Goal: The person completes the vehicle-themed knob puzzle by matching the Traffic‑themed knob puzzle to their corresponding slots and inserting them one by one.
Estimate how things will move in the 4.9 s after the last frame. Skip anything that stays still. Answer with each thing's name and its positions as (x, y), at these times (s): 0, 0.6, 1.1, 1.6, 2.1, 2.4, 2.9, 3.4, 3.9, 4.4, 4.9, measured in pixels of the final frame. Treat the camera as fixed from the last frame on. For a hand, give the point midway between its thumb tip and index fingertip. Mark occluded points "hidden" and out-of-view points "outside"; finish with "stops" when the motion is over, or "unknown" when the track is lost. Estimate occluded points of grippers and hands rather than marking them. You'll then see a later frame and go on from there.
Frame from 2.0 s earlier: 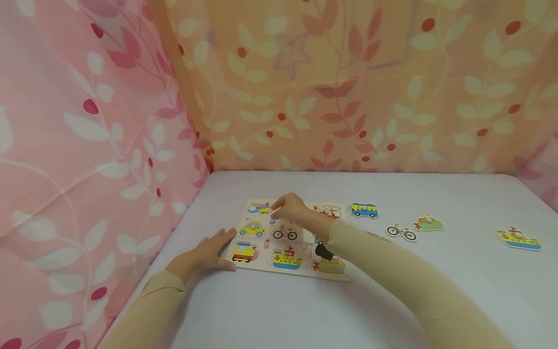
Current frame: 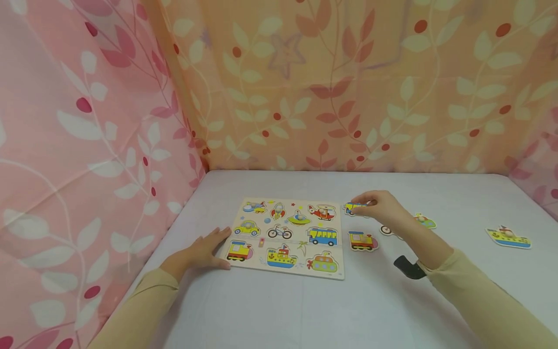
bicycle puzzle piece: (391, 231) (391, 231) (391, 231) (391, 231) (395, 231) (394, 231) (391, 227) (383, 225) (367, 223) (351, 222) (332, 221)
right hand: (351, 207) (372, 211) (387, 220) (394, 227) (393, 230) (394, 231) (390, 229) (379, 226) (363, 224) (346, 223) (329, 221)

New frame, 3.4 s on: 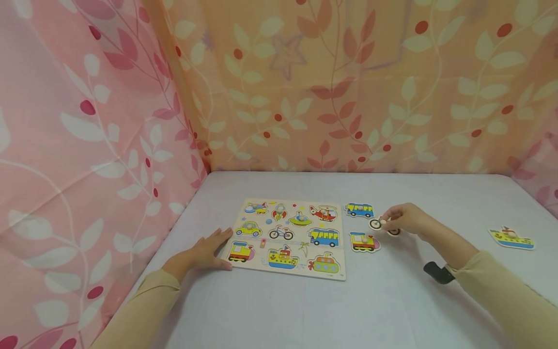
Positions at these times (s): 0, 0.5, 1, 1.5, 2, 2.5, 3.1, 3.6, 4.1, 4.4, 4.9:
bicycle puzzle piece: (385, 226) (368, 223) (352, 223) (334, 222) (320, 224) (307, 226) (293, 229) (286, 230) (281, 232) stops
right hand: (381, 227) (364, 225) (348, 224) (330, 221) (317, 224) (304, 227) (291, 230) (283, 230) (278, 234) (277, 235) (284, 225)

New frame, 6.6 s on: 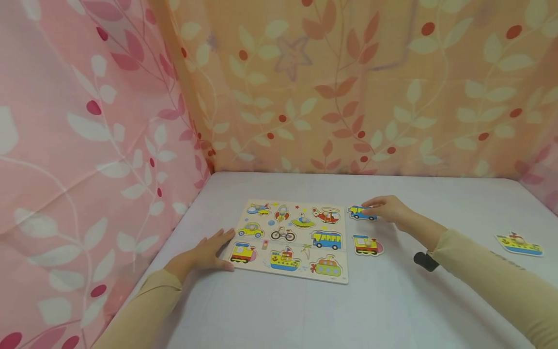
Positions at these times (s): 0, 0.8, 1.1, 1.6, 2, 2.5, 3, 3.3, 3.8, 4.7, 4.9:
blue bus puzzle piece: (363, 212) (362, 213) (362, 213) (362, 213) (366, 212) (365, 215) (356, 220) (350, 224) (340, 228) (331, 236) (329, 237)
right hand: (362, 210) (362, 210) (362, 212) (363, 213) (367, 211) (364, 214) (355, 219) (348, 223) (338, 227) (329, 236) (327, 237)

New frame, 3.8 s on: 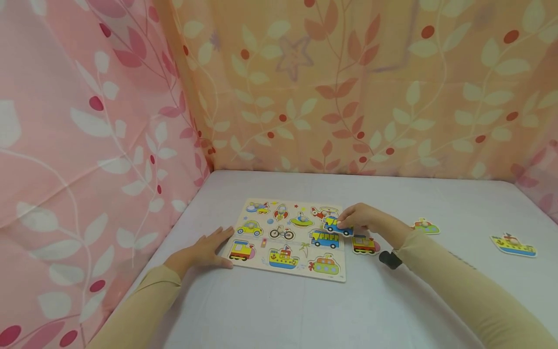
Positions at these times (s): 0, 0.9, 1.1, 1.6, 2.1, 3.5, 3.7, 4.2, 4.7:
blue bus puzzle piece: (338, 227) (330, 234) (327, 236) stops
red and yellow train puzzle piece: (366, 245) (366, 245) (366, 245) (366, 245) (366, 245) (364, 244) (365, 244) (359, 240) (344, 239)
right hand: (337, 226) (328, 234) (325, 236) (323, 239) (333, 229) (365, 246) (365, 247) (359, 243) (343, 242)

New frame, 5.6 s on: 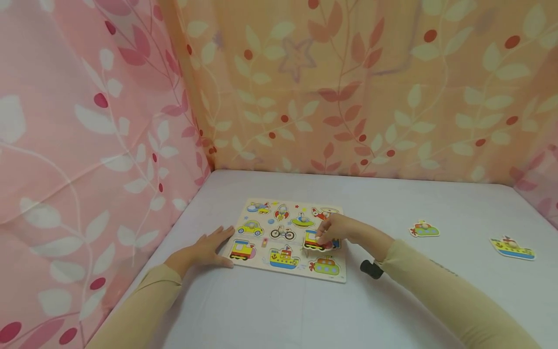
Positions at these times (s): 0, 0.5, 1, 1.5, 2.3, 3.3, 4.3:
red and yellow train puzzle piece: (318, 240) (308, 241) (298, 241) (288, 242) (274, 246) (255, 250) (243, 250)
right hand: (316, 242) (306, 243) (295, 243) (285, 245) (271, 248) (252, 251) (239, 253)

